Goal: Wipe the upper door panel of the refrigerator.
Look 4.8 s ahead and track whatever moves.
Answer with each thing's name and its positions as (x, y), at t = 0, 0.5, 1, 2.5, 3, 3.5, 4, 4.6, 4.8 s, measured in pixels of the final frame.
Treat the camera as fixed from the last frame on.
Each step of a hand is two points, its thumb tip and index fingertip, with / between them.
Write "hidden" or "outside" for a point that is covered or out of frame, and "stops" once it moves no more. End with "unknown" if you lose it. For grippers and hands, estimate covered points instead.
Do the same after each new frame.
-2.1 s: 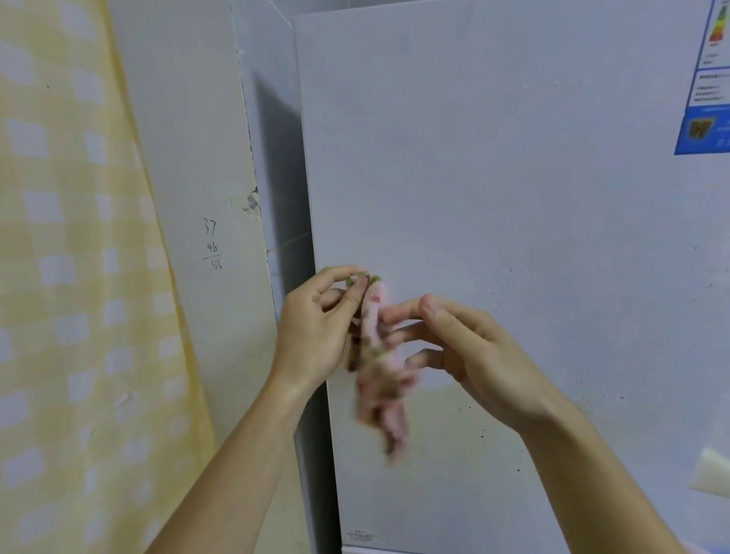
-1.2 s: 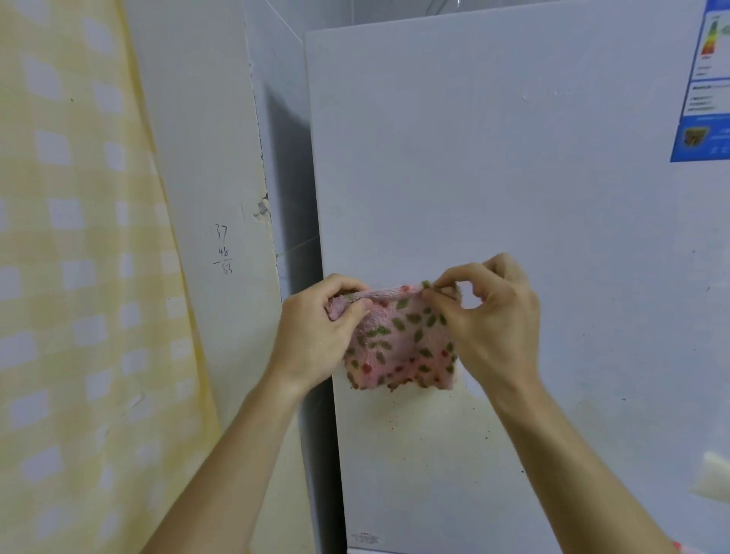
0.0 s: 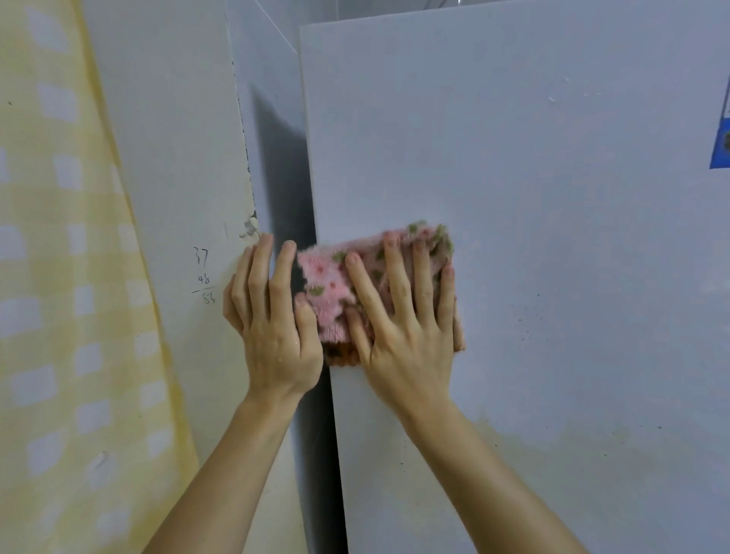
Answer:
pink floral cleaning cloth: (382, 295) (472, 225) (507, 363) (676, 356) outside outside outside (660, 194) (602, 133)
left hand: (294, 298)/(283, 247) (358, 312)/(354, 266) (399, 309)/(377, 259) (536, 307)/(535, 245) (562, 314)/(560, 250) (560, 316)/(558, 252) (560, 317)/(557, 252) (503, 310)/(486, 249) (483, 311)/(452, 248)
right hand: (358, 303)/(369, 256) (455, 222)/(474, 171) (487, 366)/(494, 323) (654, 351)/(673, 305) outside (704, 394)/(729, 345) outside (637, 188)/(654, 138) (599, 122)/(601, 73)

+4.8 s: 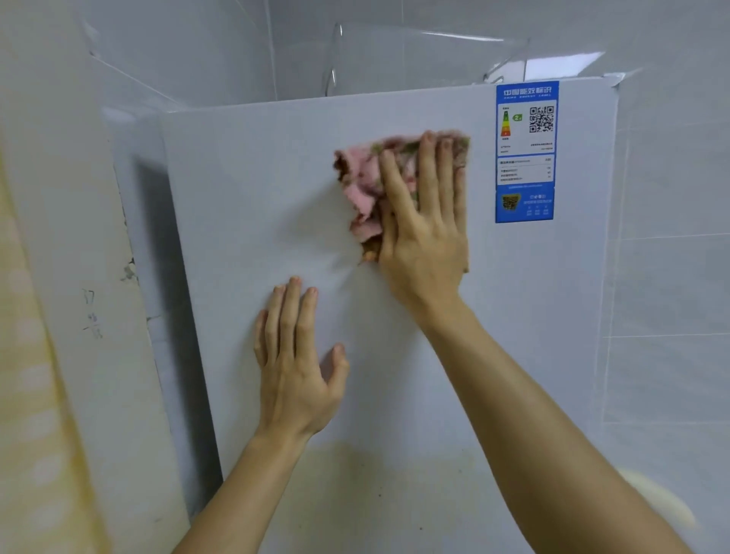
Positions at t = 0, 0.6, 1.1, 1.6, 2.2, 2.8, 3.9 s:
pink floral cleaning cloth: (401, 196) (363, 271) (293, 357) (475, 284) (372, 418) (474, 413) (537, 390)
left hand: (335, 342)/(303, 288) (271, 353)/(242, 295) (249, 358)/(222, 304) (259, 364)/(237, 312) (266, 368)/(247, 318) (348, 372)/(342, 317) (416, 359)/(393, 306)
right hand: (391, 190)/(397, 151) (371, 276)/(349, 247) (295, 371)/(285, 334) (463, 290)/(482, 253) (380, 419)/(366, 387) (479, 421)/(471, 386) (526, 384)/(523, 341)

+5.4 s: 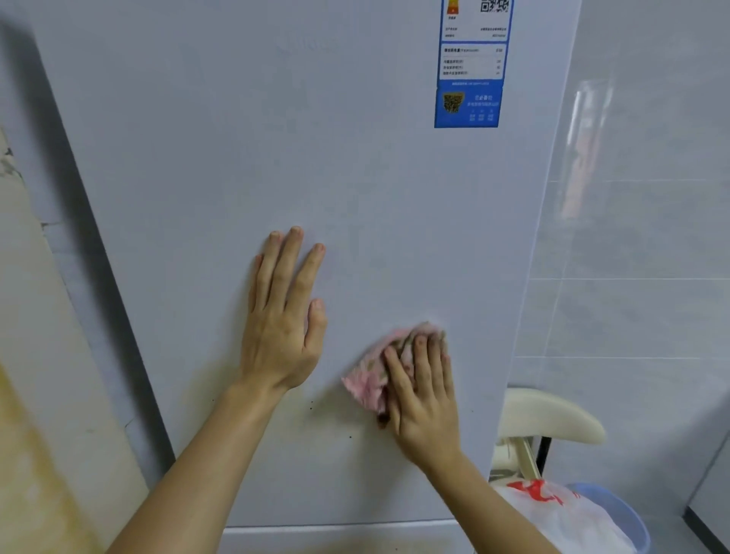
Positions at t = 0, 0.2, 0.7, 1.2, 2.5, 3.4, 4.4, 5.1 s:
pink floral cleaning cloth: (399, 371) (391, 357) (275, 198) (198, 408) (162, 350) (191, 397) (250, 444) (248, 321)
left hand: (310, 295)/(310, 244) (275, 303)/(273, 252) (163, 296)/(151, 248) (120, 319)/(102, 274) (135, 380)/(80, 347) (121, 427)/(91, 387) (195, 430)/(185, 393) (222, 413)/(209, 367)
right hand: (391, 378)/(393, 336) (386, 367)/(383, 323) (267, 210)/(274, 165) (214, 422)/(179, 384) (171, 363)/(157, 327) (186, 412)/(186, 368) (261, 455)/(247, 426) (241, 336)/(246, 296)

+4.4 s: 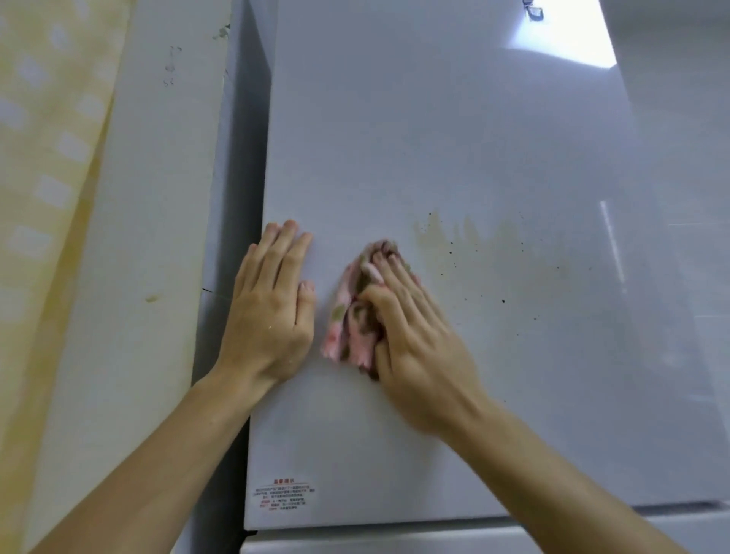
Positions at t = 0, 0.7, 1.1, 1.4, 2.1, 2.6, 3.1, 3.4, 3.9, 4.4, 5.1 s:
pink floral cleaning cloth: (371, 308) (388, 143) (428, 238) (423, 150) (448, 240) (434, 361) (394, 299) (491, 272) (512, 291) (513, 182) (562, 203)
left hand: (303, 281)/(300, 231) (350, 238)/(339, 193) (352, 241)/(339, 196) (351, 241)/(339, 196) (375, 295)/(366, 242) (356, 309)/(353, 258) (325, 300)/(323, 252) (392, 307)/(382, 259) (418, 290)/(402, 242) (447, 247)/(443, 205) (462, 262)/(460, 219)
right hand: (386, 322)/(369, 279) (381, 154)/(394, 110) (416, 232)/(429, 183) (414, 155)/(423, 111) (444, 248)/(461, 203) (433, 373)/(433, 315) (398, 323)/(393, 269) (493, 284)/(504, 230) (512, 301)/(514, 257) (515, 196)/(510, 158) (571, 229)/(565, 192)

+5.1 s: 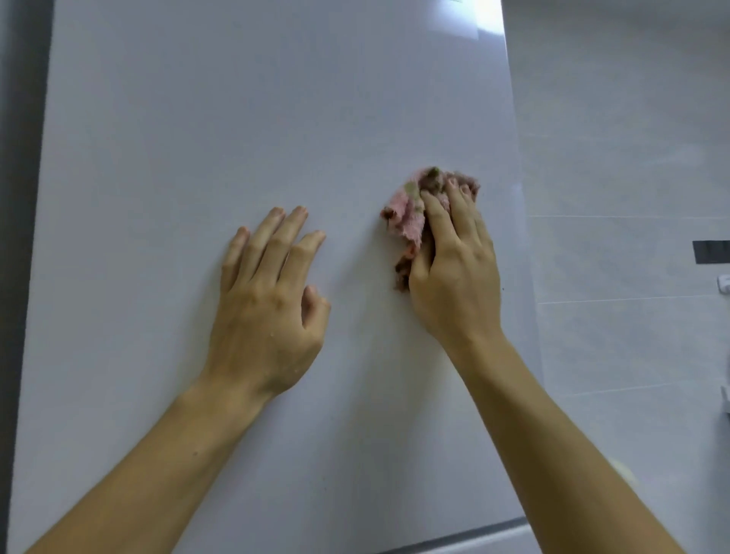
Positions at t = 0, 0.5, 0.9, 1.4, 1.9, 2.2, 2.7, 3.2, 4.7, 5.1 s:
pink floral cleaning cloth: (428, 219) (450, 288) (496, 137) (492, 347) (452, 322) (457, 312) (369, 472) (358, 321) (154, 515) (82, 367)
left hand: (308, 288)/(311, 235) (353, 319)/(351, 260) (384, 224)/(384, 173) (349, 340)/(354, 278) (291, 349)/(296, 280) (296, 350)/(297, 282) (295, 356)/(299, 287) (170, 384)/(186, 311) (45, 449)/(78, 376) outside
right hand: (433, 250)/(434, 205) (454, 320)/(455, 257) (497, 151)/(497, 106) (488, 370)/(493, 311) (452, 354)/(445, 299) (460, 335)/(452, 278) (358, 486)/(350, 445) (342, 350)/(339, 314) (151, 524)/(143, 481) (87, 390)/(67, 342)

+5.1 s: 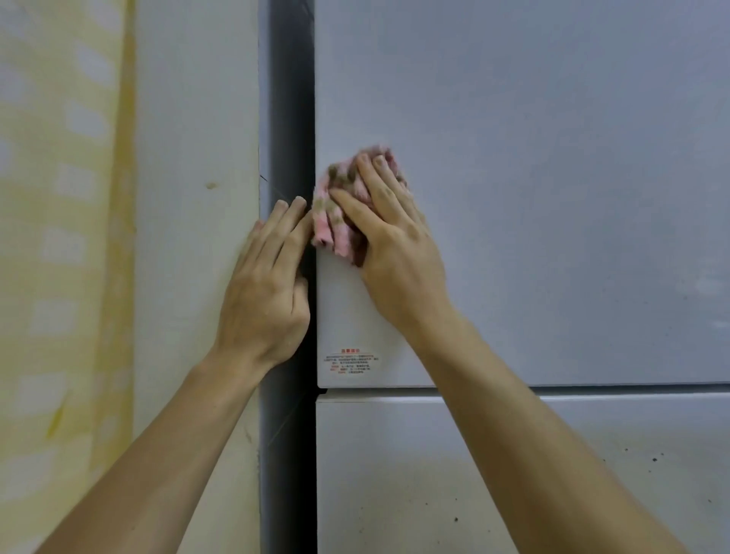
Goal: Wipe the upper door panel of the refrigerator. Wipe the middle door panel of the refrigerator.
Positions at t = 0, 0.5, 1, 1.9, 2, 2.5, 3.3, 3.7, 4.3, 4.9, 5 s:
pink floral cleaning cloth: (356, 206) (428, 294) (499, 292) (576, 342) (619, 273) (642, 338) outside (684, 358) (581, 370) (548, 413) (511, 411)
left hand: (285, 273)/(302, 206) (358, 268)/(365, 216) (433, 267)/(426, 211) (509, 272)/(511, 213) (525, 273)/(530, 214) (578, 285)/(577, 222) (577, 290)/(582, 230) (584, 290)/(580, 238) (548, 325)/(587, 323) (494, 334)/(540, 345) (491, 332)/(532, 335)
right hand: (361, 223)/(345, 186) (453, 303)/(429, 268) (512, 304)/(491, 269) (589, 337)/(568, 323) (617, 283)/(598, 270) (653, 337)/(620, 334) outside (706, 372)/(681, 331) (631, 354)/(626, 328) (613, 378)/(589, 333) (612, 374)/(579, 355)

